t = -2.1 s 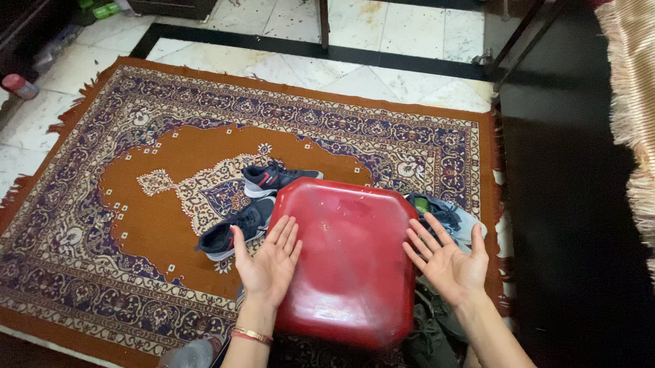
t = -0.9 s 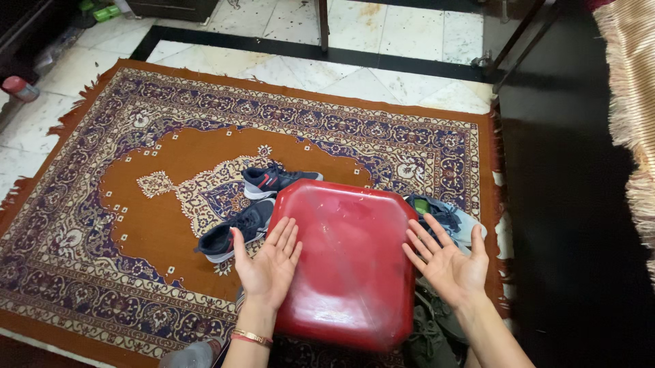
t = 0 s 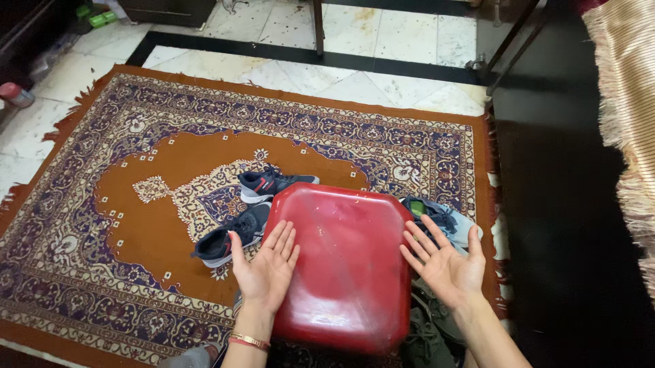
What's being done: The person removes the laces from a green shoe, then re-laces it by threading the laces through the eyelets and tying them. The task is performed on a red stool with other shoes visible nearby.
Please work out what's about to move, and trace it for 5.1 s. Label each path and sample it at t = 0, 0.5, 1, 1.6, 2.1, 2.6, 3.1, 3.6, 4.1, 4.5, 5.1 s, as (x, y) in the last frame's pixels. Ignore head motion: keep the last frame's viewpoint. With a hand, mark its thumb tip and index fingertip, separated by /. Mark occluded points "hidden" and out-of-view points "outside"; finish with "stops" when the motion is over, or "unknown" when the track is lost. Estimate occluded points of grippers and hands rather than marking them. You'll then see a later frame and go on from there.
olive green shoe: (423, 344) (423, 344) (423, 344) (423, 344) (423, 344) (439, 341) (452, 314) (378, 270) (309, 260) stops
olive green shoelace: (421, 338) (421, 338) (421, 338) hidden hidden hidden hidden hidden (315, 256) (316, 246) (324, 250)
right hand: (480, 224)/(420, 217) (508, 235)/(455, 234) (480, 249)/(469, 256) (405, 301)/(404, 282) (413, 299)/(411, 291) (390, 322)/(393, 312) (432, 312)/(444, 312) (374, 222)/(395, 244) (322, 205)/(316, 201) (340, 253)/(346, 233) (353, 243)/(349, 236)

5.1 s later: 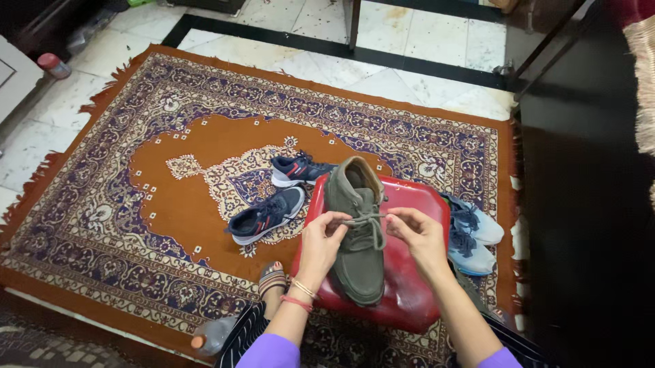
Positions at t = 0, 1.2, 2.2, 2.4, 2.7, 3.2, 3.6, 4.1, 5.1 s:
olive green shoelace: (364, 223) (370, 210) (364, 212) (364, 213) (368, 209) (375, 203) (362, 211) (356, 213) (363, 219)
left hand: (346, 225)/(348, 217) (357, 224)/(362, 204) (356, 217)/(357, 209) (357, 217)/(358, 209) (357, 213)/(355, 204) (352, 210)/(351, 206) (326, 201)/(335, 201) (266, 191)/(247, 193) (366, 248)/(342, 186)
right hand: (393, 218)/(388, 212) (396, 203)/(393, 203) (374, 221)/(376, 205) (370, 216)/(379, 218) (398, 191)/(397, 202) (575, 155)/(557, 166) (404, 223)/(415, 212) (366, 221)/(368, 207) (368, 216)/(370, 208)

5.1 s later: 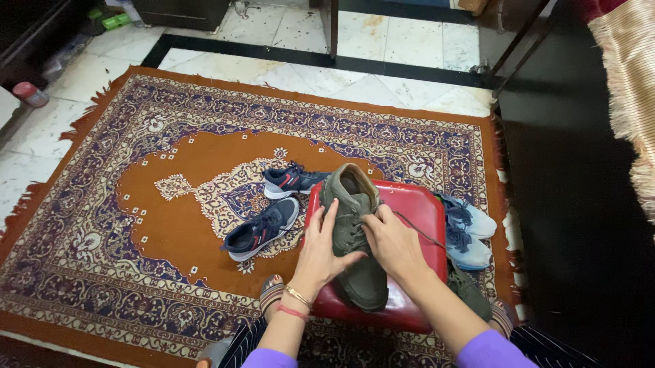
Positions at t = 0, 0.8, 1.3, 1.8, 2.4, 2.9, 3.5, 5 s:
olive green shoelace: (357, 231) (362, 240) (363, 242) (359, 239) (359, 235) (359, 240) (371, 246) (361, 217)
left hand: (363, 260)/(334, 199) (362, 271)/(336, 208) (365, 269)/(334, 207) (366, 272)/(351, 204) (368, 272)/(344, 202) (369, 269)/(335, 206) (360, 223)/(359, 191) (333, 216)/(350, 221)
right hand: (363, 228)/(363, 218) (343, 292)/(351, 270) (404, 303)/(407, 304) (371, 233)/(370, 214) (371, 243)/(372, 234) (369, 235)/(362, 239) (338, 308)/(394, 256) (355, 238)/(378, 214)

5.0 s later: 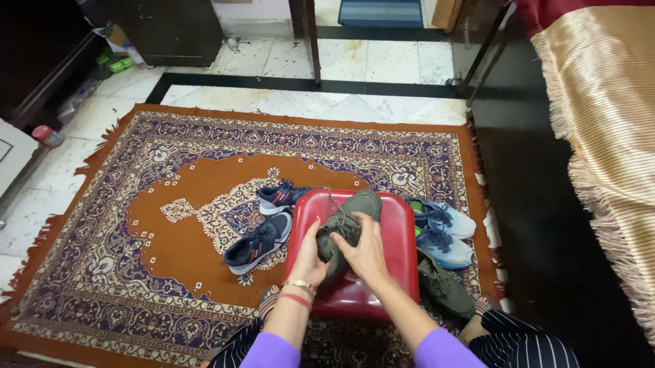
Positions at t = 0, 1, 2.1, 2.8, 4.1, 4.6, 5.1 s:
olive green shoe: (345, 231) (358, 209) (369, 215) (366, 229) (356, 223) (367, 222) (361, 221)
olive green shoelace: (341, 219) (347, 225) (363, 227) (360, 228) (360, 237) stops
left hand: (317, 220)/(333, 223) (310, 227)/(341, 219) (325, 224)/(353, 216) (325, 226)/(352, 227) (308, 244)/(342, 229) (328, 246)/(353, 235) (327, 245)/(347, 232)
right hand: (335, 237)/(355, 215) (346, 264)/(348, 261) (408, 199)/(400, 229) (386, 191)/(387, 219) (435, 214)/(434, 222) (381, 249)/(387, 245) (377, 240)/(372, 231)

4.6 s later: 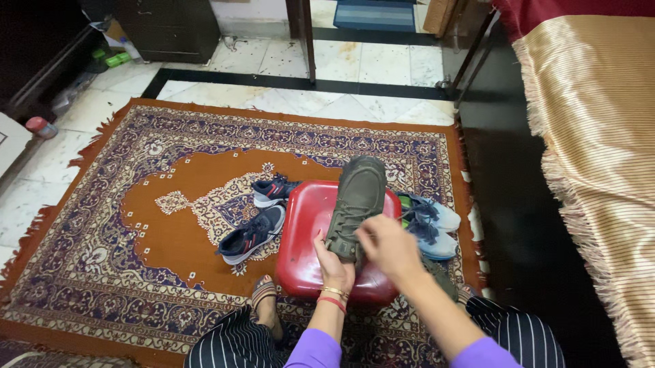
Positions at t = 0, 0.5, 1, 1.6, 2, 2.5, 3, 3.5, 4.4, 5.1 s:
olive green shoe: (355, 210) (350, 209) (351, 208) (359, 211) (364, 213) (353, 216) (350, 216) (351, 215) (352, 219) (355, 231)
left hand: (318, 232)/(342, 222) (317, 230)/(336, 219) (321, 231)/(337, 221) (329, 230)/(345, 225) (333, 231)/(349, 228) (321, 217)/(339, 216) (313, 214)/(333, 216) (313, 216)/(335, 215) (317, 215)/(333, 225) (328, 216)/(337, 232)
right hand: (367, 233)/(373, 229) (364, 224)/(358, 216) (348, 224)/(351, 223) (373, 197)/(368, 204) (347, 217)/(354, 225) (400, 199)/(381, 230) (421, 195)/(435, 194) (343, 227)/(349, 227) (356, 213)/(343, 226) (373, 187)/(365, 187)

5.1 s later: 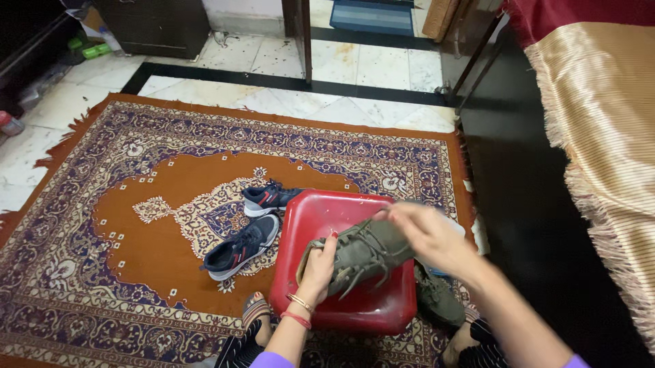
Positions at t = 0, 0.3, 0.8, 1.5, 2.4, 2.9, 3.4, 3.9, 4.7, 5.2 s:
olive green shoe: (360, 252) (372, 248) (361, 241) (352, 231) (359, 236) (356, 234) (354, 234) (355, 233) (357, 238) (361, 243)
olive green shoelace: (368, 248) (371, 253) (359, 247) (344, 238) (350, 242) (349, 240) (357, 238) (358, 238) (350, 235) (361, 242)
left hand: (331, 235)/(341, 253) (335, 236)/(344, 255) (327, 234)/(341, 247) (315, 227)/(331, 233) (323, 228)/(339, 235) (317, 227)/(334, 232) (314, 226)/(332, 230) (315, 226)/(333, 231) (324, 229)/(341, 239) (331, 234)/(342, 249)
right hand: (392, 212)/(381, 210) (437, 193)/(436, 171) (383, 251)/(380, 246) (360, 239)/(357, 229) (367, 223)/(364, 241) (386, 222)/(364, 236) (496, 175)/(475, 177) (424, 229)/(434, 229) (359, 229)/(369, 234) (369, 225)/(366, 236)

